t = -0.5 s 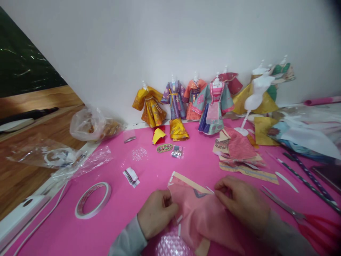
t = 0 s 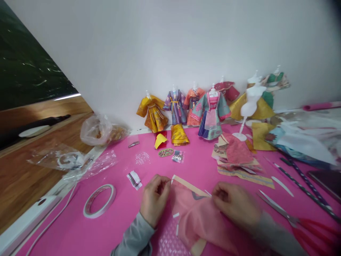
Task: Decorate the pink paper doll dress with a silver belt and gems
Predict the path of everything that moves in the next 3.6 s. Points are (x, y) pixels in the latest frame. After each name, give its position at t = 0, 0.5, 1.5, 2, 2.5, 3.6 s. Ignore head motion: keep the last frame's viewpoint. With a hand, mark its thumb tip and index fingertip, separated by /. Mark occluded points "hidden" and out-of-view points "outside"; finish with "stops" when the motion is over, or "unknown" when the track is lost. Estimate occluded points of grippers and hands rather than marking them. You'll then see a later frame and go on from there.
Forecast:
pink paper doll dress: (197, 213) (199, 224) (200, 216) (191, 227) (196, 229) (198, 228)
left hand: (169, 183)/(171, 186) (205, 192)/(205, 189) (196, 234)/(196, 223) outside outside/(189, 254) outside/(186, 227)
right hand: (217, 198)/(215, 201) (219, 215)/(217, 212) (221, 220)/(215, 213) (222, 246)/(216, 236) (223, 230)/(219, 231) (213, 198)/(212, 202)

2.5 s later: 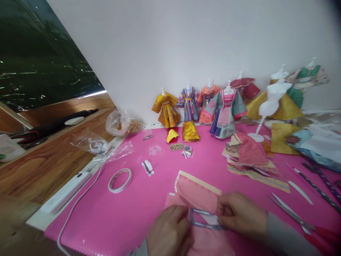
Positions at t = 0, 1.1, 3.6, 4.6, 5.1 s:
pink paper doll dress: (200, 215) (202, 215) (194, 204) (197, 205) (197, 205)
left hand: (190, 239)/(192, 233) (193, 239)/(191, 211) unknown
right hand: (225, 220)/(221, 220) (218, 191)/(218, 195) (218, 191)/(216, 196) stops

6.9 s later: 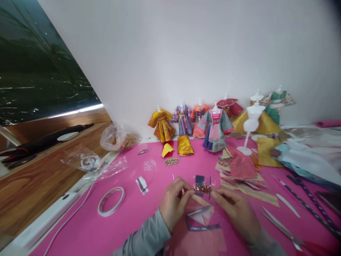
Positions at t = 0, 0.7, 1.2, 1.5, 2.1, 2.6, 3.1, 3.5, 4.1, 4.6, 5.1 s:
small clear packet of gems: (202, 186) (200, 194) (199, 194) (200, 198) (199, 197) (201, 192) (200, 192) (198, 194) (187, 177) (197, 186) (201, 191)
left hand: (193, 189)/(191, 196) (196, 201)/(197, 201) (194, 201)/(200, 198) (194, 204)/(201, 199) (193, 202)/(198, 198) (187, 201)/(190, 197) (196, 206)/(195, 192) (195, 201)/(194, 196) (184, 179)/(186, 178) (194, 189)/(193, 188) (202, 199)/(200, 183)
right hand: (211, 193)/(208, 198) (210, 198)/(209, 207) (208, 199)/(203, 201) (207, 201)/(204, 205) (208, 204)/(205, 204) (209, 200)/(206, 201) (207, 204)/(204, 202) (204, 203)/(199, 201) (213, 191)/(208, 189) (209, 195)/(206, 192) (207, 197)/(203, 199)

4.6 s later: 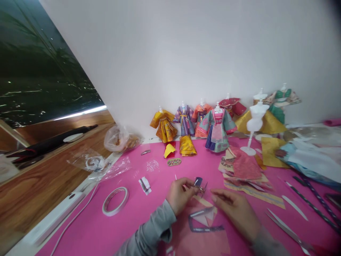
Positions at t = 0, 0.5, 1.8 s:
small clear packet of gems: (200, 186) (204, 192) (203, 193)
left hand: (197, 189)/(196, 188) (205, 200)/(203, 183) (201, 195)/(204, 186)
right hand: (212, 196)/(209, 192) (210, 198)/(207, 200) (209, 198)/(206, 198)

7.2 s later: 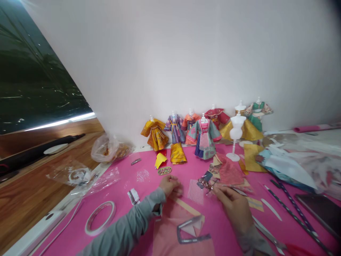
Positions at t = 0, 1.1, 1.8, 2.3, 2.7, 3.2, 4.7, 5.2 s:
small clear packet of gems: (208, 182) (194, 190) (178, 184) (180, 186) stops
clear sheet of pearl stickers: (193, 191) (200, 189) stops
left hand: (180, 178)/(181, 178) (197, 198)/(191, 193) (178, 186)/(177, 184) stops
right hand: (214, 188)/(213, 191) (200, 196)/(198, 199) (203, 192)/(200, 193) stops

